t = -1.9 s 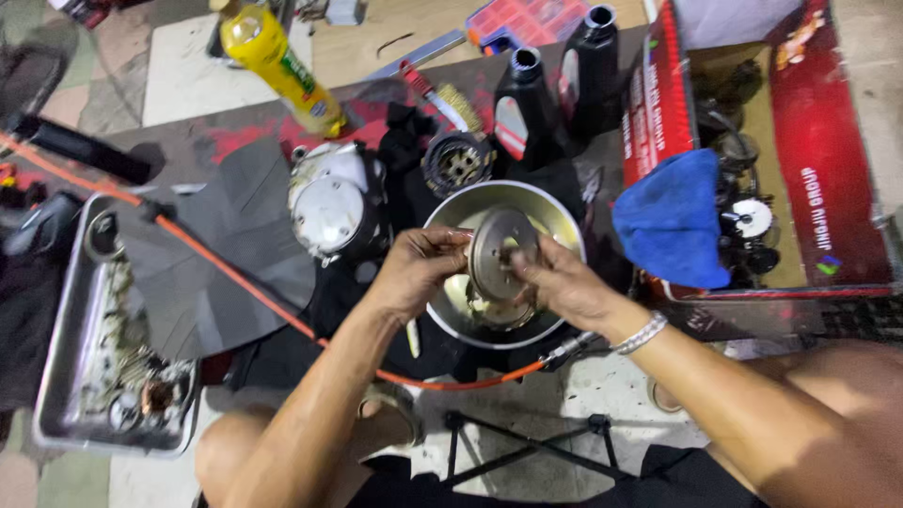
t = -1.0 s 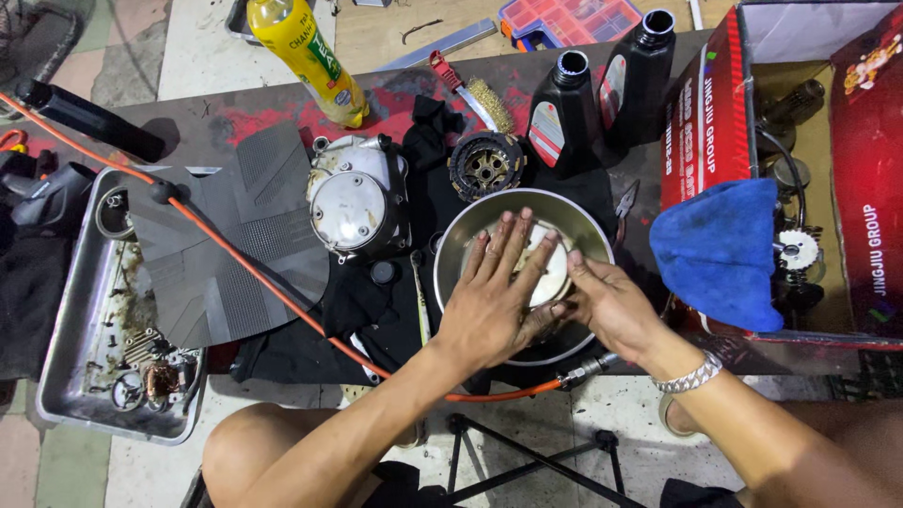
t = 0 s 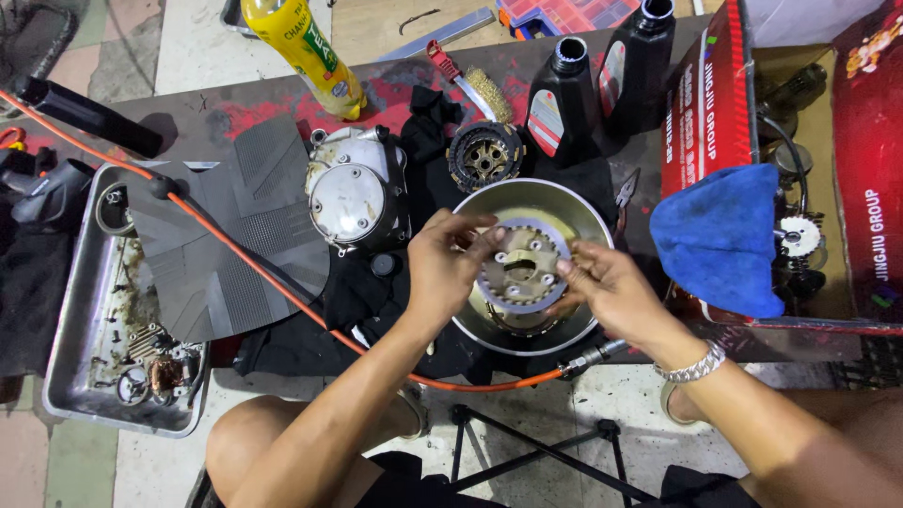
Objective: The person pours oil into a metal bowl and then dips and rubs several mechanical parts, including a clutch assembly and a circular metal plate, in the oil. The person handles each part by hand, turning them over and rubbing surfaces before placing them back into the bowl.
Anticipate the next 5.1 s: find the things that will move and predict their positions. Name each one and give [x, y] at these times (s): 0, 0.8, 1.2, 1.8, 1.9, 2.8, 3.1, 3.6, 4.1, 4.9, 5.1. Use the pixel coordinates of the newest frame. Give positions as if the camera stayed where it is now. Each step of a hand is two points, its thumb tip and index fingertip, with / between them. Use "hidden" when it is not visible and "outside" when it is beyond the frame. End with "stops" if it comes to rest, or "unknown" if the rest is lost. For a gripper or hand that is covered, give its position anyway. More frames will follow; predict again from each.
silver toothed clutch pressure plate: [522, 265] [578, 232] [551, 233] [565, 247] [566, 256] [535, 243] [536, 238] [526, 229] [549, 249] [546, 233] [554, 240]
round bronze-toned clutch basket: [518, 316] [518, 316] [518, 316] [518, 316] [518, 316] [518, 316] [518, 316] [528, 298] [507, 308] stops
left hand: [502, 240]/[492, 225] [483, 271]/[480, 261] [483, 282]/[478, 269] [466, 277]/[459, 264] [471, 280]/[463, 266] [502, 229]/[499, 229] [507, 234]/[494, 223] [506, 237]/[497, 229] [525, 254]/[514, 248] [517, 242]/[508, 235] [521, 243]/[515, 225]
right hand: [561, 268]/[545, 255] [595, 223]/[606, 224] [573, 224]/[587, 227] [587, 226]/[598, 238] [594, 246]/[598, 260] [583, 253]/[581, 248] [589, 273]/[584, 263] [559, 306]/[563, 295] [565, 292]/[567, 290] [579, 253]/[580, 237] [590, 254]/[590, 239]

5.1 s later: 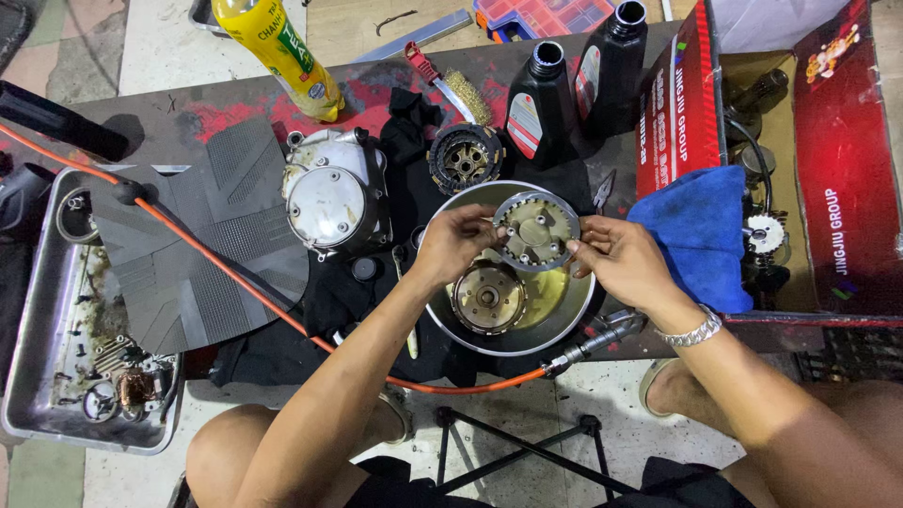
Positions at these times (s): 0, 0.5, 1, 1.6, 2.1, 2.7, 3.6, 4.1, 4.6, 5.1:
silver toothed clutch pressure plate: [535, 231] [527, 266] [541, 243] [560, 266] [557, 229] [542, 241] [514, 241] [519, 240] [520, 247] [516, 253]
left hand: [502, 235]/[496, 218] [517, 259]/[530, 248] [513, 236]/[507, 240] [526, 297]/[545, 233] [524, 300]/[532, 243] [527, 291]/[539, 263] [540, 290]/[536, 217] [509, 293]/[497, 220] [515, 297]/[543, 254] [489, 243]/[486, 214]
right hand: [570, 245]/[569, 230] [564, 262]/[559, 242] [569, 227]/[558, 226] [576, 229]/[562, 236] [590, 207]/[576, 214] [574, 223]/[560, 218] [551, 242]/[535, 246] [563, 230]/[544, 238] [569, 238]/[555, 239] [551, 240]/[532, 243]

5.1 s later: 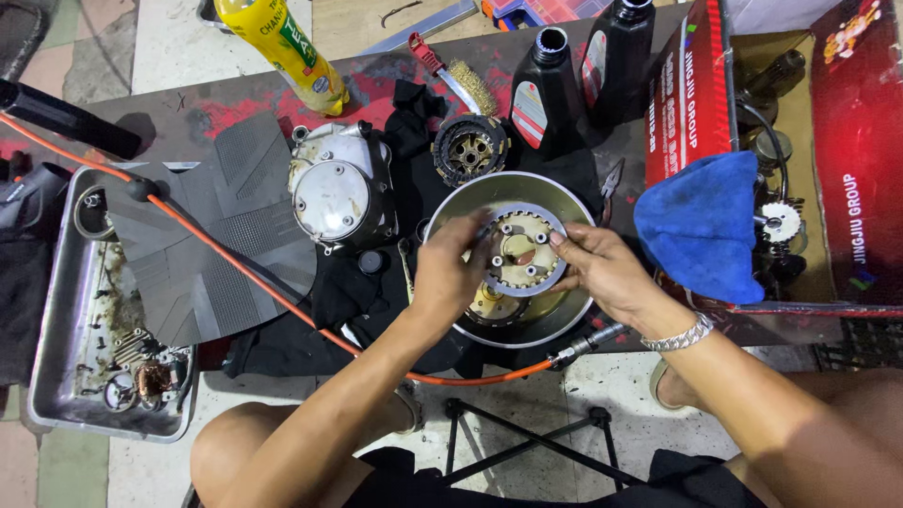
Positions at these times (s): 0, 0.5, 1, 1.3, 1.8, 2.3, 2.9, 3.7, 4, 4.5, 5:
silver toothed clutch pressure plate: [519, 250] [543, 247] [514, 247] [513, 243] [491, 284] [489, 288] stops
black clutch friction ring: [470, 150] [470, 150] [470, 150] [470, 150] [470, 150] [470, 150] [470, 150] [464, 153] [466, 153] [446, 168] [535, 235]
left hand: [491, 241]/[487, 210] [498, 291]/[516, 257] [483, 256]/[481, 221] [487, 246]/[481, 247] [470, 280]/[451, 283] [474, 299]/[459, 289] [477, 305]/[467, 294] [445, 189]/[450, 182] [443, 189]/[448, 181] [437, 171]/[435, 160] [496, 234]/[492, 226]
right hand: [555, 236]/[536, 240] [576, 222]/[561, 230] [550, 240]/[538, 233] [551, 244]/[549, 259] [516, 289]/[513, 254] [518, 292]/[523, 258] [525, 288]/[526, 259] [528, 282]/[529, 258] [526, 282]/[528, 257] [541, 296]/[546, 273] [551, 296]/[559, 282]

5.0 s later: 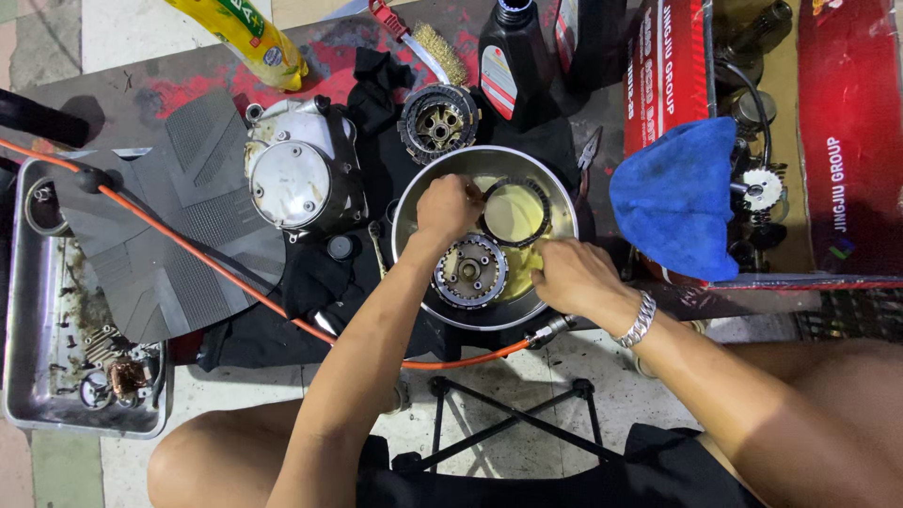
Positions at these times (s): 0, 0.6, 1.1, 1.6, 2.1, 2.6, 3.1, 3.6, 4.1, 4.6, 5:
black clutch friction ring: [514, 213] [502, 215] [513, 229] [530, 223] [534, 238] [512, 230] [528, 234] [524, 234] [474, 240] [466, 264] [467, 268]
left hand: [479, 209]/[476, 199] [488, 308]/[474, 219] [478, 298]/[462, 217] [479, 299]/[463, 217] [490, 264]/[461, 209] [475, 260]/[457, 218] [445, 274]/[424, 225] [444, 271]/[430, 223] [436, 249]/[429, 234] [442, 270]/[433, 264] [442, 287]/[433, 285]
right hand: [536, 274]/[546, 259] [529, 264]/[522, 222] [540, 279]/[522, 266] [537, 268]/[528, 249] [557, 208]/[556, 192] [536, 257]/[533, 256] [545, 275]/[526, 249] [559, 218]/[542, 206] [528, 233]/[520, 234] [511, 256]/[514, 252] [507, 257]/[508, 250]

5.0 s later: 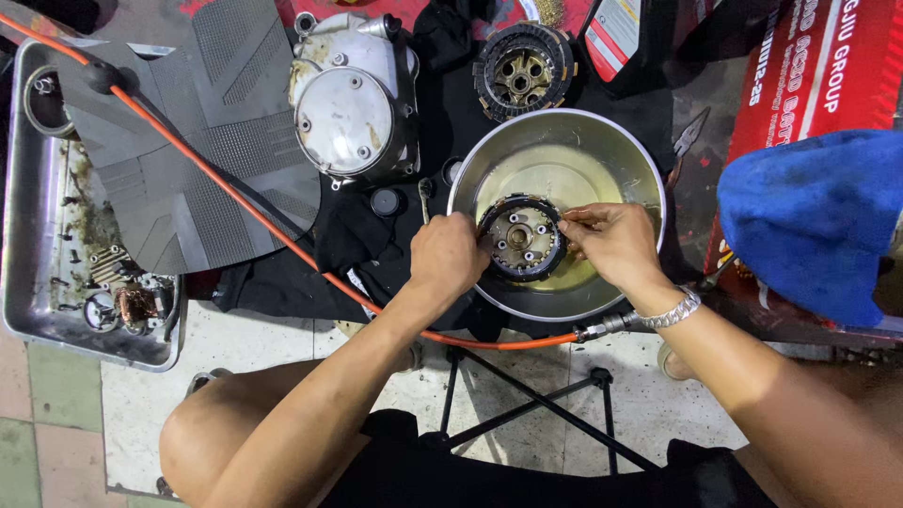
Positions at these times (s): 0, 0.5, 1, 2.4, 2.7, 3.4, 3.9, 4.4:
black clutch friction ring: [522, 237] [521, 236] [519, 238] [522, 241] [522, 242] [524, 245] [524, 215] [598, 166]
left hand: [481, 249]/[469, 243] [489, 238]/[471, 243] [484, 235]/[468, 238] [506, 278]/[485, 201] [512, 291]/[497, 204] [510, 295]/[487, 212] [510, 276]/[477, 192] [461, 234]/[466, 214]
right hand: [563, 226]/[564, 218] [563, 227]/[566, 217] [560, 231]/[564, 217] [569, 252]/[575, 256] [567, 257]/[571, 261] [571, 260]/[570, 265] [576, 229]/[575, 221] [643, 172]/[650, 165]

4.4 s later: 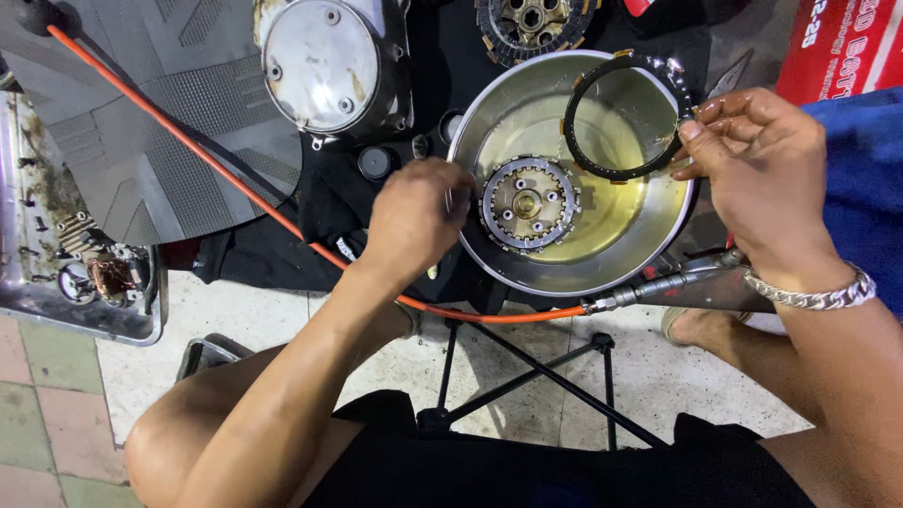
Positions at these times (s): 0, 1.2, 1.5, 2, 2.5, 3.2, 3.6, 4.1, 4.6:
black clutch friction ring: [628, 117] [638, 116] [640, 113] [642, 115] [645, 107] [664, 102] [662, 143] [573, 246] [555, 209]
left hand: [462, 201]/[468, 178] [488, 258]/[489, 250] [464, 212]/[460, 198] [462, 205]/[463, 187] [490, 236]/[478, 205] [475, 199]/[475, 178] [488, 198]/[485, 180] [528, 240]/[516, 224] [520, 211]/[499, 194]
right hand: [685, 126]/[694, 116] [695, 127]/[705, 118] [702, 124]/[711, 120] [704, 125]/[710, 121] [712, 127]/[719, 122] [732, 117]/[742, 107] [734, 117]/[732, 110] [601, 207]/[594, 198] [603, 212]/[605, 201]

